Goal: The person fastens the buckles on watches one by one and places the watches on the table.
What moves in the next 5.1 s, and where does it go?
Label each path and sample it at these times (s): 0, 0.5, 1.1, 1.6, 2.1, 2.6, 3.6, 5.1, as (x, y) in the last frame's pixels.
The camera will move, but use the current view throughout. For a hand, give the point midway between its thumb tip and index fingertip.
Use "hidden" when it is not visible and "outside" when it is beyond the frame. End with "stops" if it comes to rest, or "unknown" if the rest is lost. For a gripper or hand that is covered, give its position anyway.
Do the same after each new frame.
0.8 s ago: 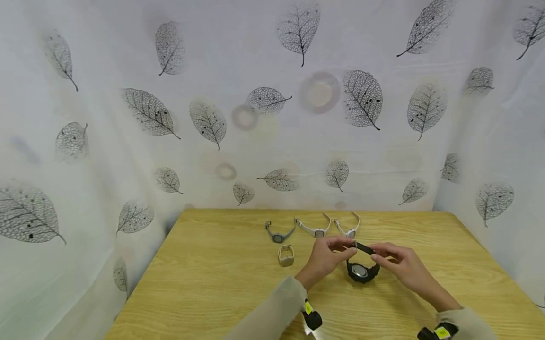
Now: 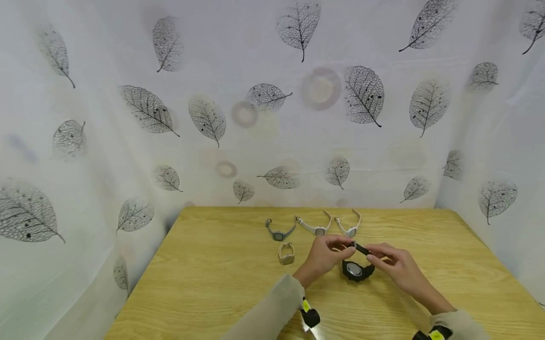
black sports watch: (357, 268) (355, 268) (351, 269) (350, 270) (349, 270) (346, 266) (343, 266) (342, 262)
right hand: (366, 252) (362, 254) (360, 252) (359, 254) (357, 253) (357, 251) (353, 252) (344, 236)

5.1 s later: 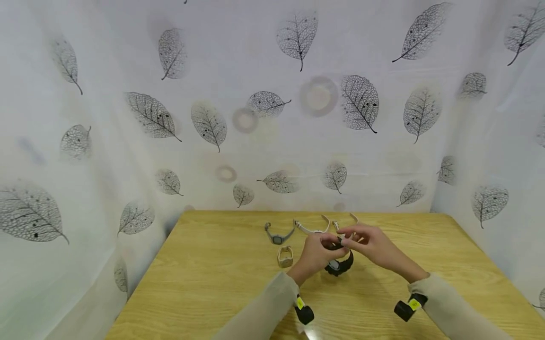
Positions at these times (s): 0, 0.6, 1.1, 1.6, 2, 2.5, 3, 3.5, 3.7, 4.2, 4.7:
right hand: (341, 237) (336, 241) (337, 240) (338, 236) (341, 235) (346, 232) (354, 230) (355, 231) (355, 231) (358, 229) (359, 229)

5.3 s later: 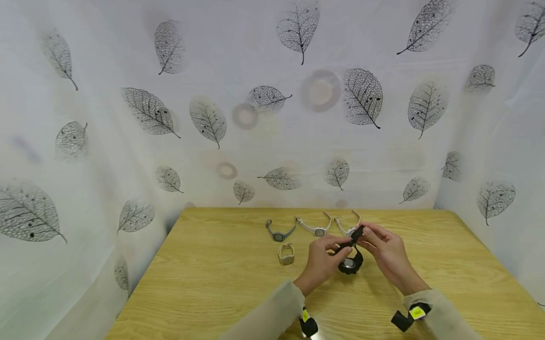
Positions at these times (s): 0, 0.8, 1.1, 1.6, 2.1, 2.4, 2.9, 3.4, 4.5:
right hand: (363, 226) (362, 226) (360, 227) (356, 228) (362, 226) (362, 226) (362, 226) (363, 225) (353, 232)

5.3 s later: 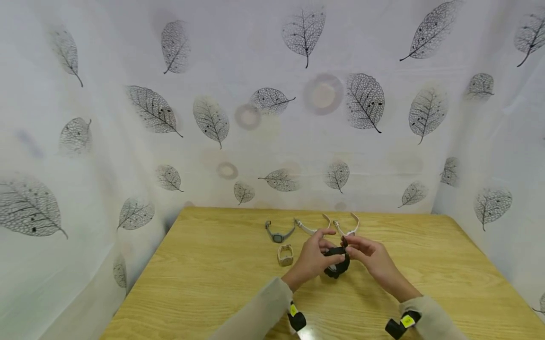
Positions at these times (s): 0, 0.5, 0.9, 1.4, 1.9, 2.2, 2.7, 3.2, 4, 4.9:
left hand: (341, 245) (334, 250) (330, 254) (329, 252) (333, 256) (334, 253) (333, 254) (331, 255) (331, 253) (328, 250)
right hand: (345, 242) (349, 238) (344, 242) (335, 253) (335, 257) (337, 253) (338, 252) (340, 256) (348, 249) (346, 247)

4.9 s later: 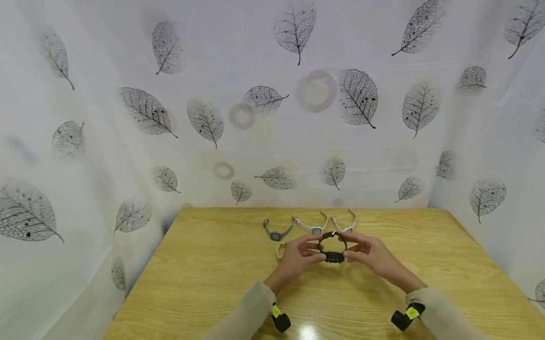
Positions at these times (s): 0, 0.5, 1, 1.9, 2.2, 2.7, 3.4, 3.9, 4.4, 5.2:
black sports watch: (334, 251) (335, 256) (335, 261) (337, 264) (337, 266) stops
left hand: (325, 247) (326, 251) (329, 256) (330, 258) (330, 261) (331, 264) (330, 251) (338, 234) (343, 224) (341, 220)
right hand: (343, 243) (344, 250) (344, 256) (344, 258) (345, 260) (346, 263) (353, 254) (359, 240) (360, 221) (358, 212)

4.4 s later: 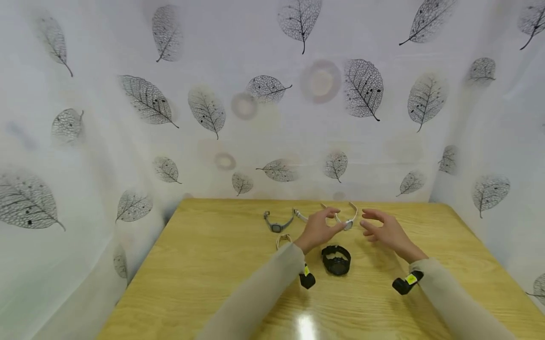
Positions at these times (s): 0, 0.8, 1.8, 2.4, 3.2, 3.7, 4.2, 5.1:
right hand: (362, 216) (359, 207) (355, 208) (353, 211) (352, 214) (353, 216) (356, 212) (367, 203)

